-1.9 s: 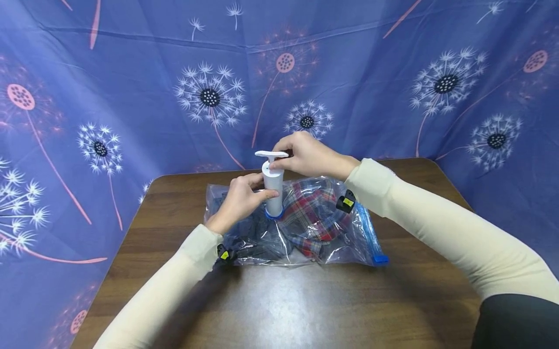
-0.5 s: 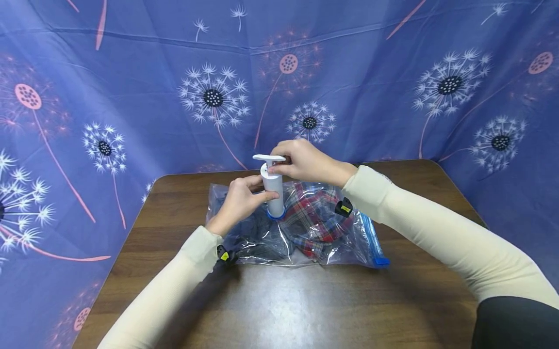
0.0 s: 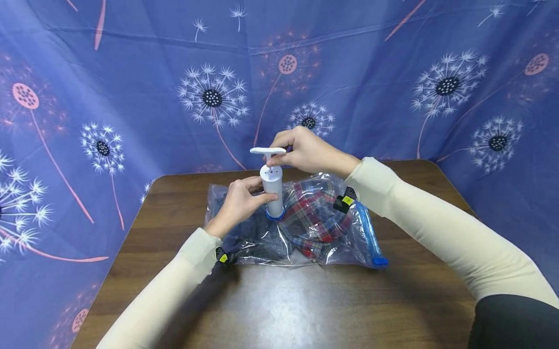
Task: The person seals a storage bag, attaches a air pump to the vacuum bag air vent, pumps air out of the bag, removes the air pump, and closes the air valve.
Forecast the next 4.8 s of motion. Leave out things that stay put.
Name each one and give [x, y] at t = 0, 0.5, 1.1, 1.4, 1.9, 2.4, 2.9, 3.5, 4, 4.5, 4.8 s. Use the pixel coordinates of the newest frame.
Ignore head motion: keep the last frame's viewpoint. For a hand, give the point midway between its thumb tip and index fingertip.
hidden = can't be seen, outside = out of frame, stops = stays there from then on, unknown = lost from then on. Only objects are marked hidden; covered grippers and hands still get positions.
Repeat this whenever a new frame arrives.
right hand: [271, 162] [272, 93] [270, 165] [270, 173] [273, 171] [271, 136] [269, 93] [270, 151] [274, 171] [273, 171] [273, 164]

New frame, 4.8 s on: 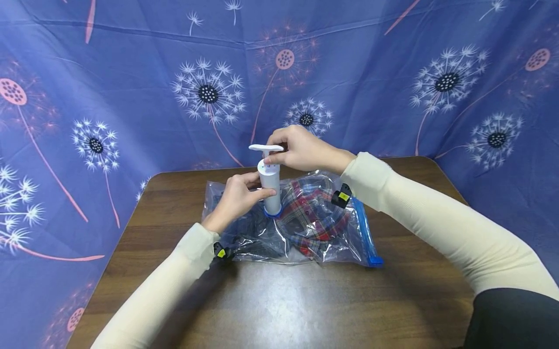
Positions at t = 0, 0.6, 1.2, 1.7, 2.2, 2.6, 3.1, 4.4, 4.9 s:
right hand: [270, 161] [269, 88] [269, 146] [271, 168] [267, 167] [269, 153] [272, 86] [269, 167] [267, 162]

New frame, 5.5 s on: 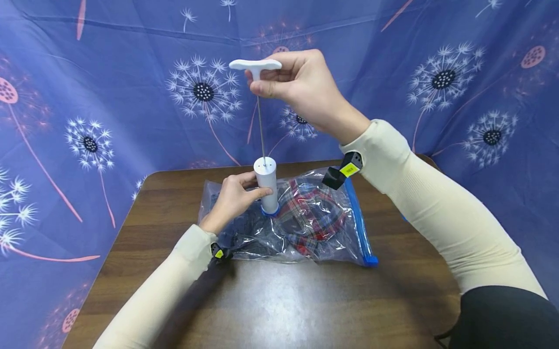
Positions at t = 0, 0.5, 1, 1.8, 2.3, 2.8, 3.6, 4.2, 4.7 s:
right hand: [254, 83] [254, 101] [260, 155] [261, 154] [256, 78] [254, 107] [263, 164] [262, 159] [255, 84]

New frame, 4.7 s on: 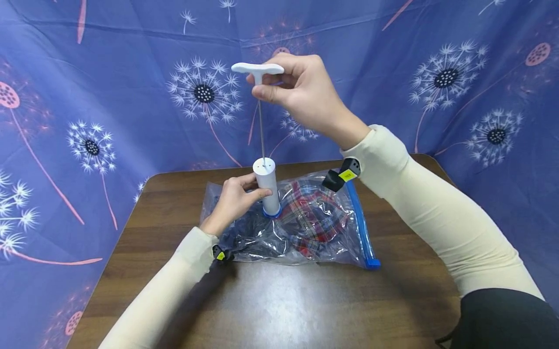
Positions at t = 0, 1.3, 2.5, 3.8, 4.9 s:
right hand: [254, 84] [263, 168] [255, 94] [264, 167] [254, 90]

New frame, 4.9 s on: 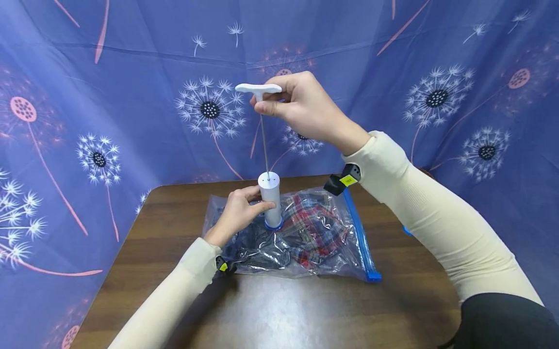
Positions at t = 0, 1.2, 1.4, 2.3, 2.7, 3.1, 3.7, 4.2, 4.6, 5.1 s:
right hand: [260, 108] [266, 178] [264, 180] [254, 102] [257, 145] [261, 173] [263, 179] [259, 165] [252, 98] [258, 141]

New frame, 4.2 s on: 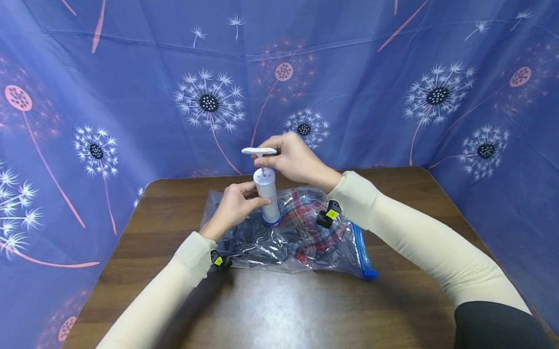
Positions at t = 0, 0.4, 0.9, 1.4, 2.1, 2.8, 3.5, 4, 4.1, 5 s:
right hand: [258, 159] [252, 91] [257, 134] [263, 171] [263, 168] [258, 96] [265, 169] [265, 175] [265, 175] [262, 118]

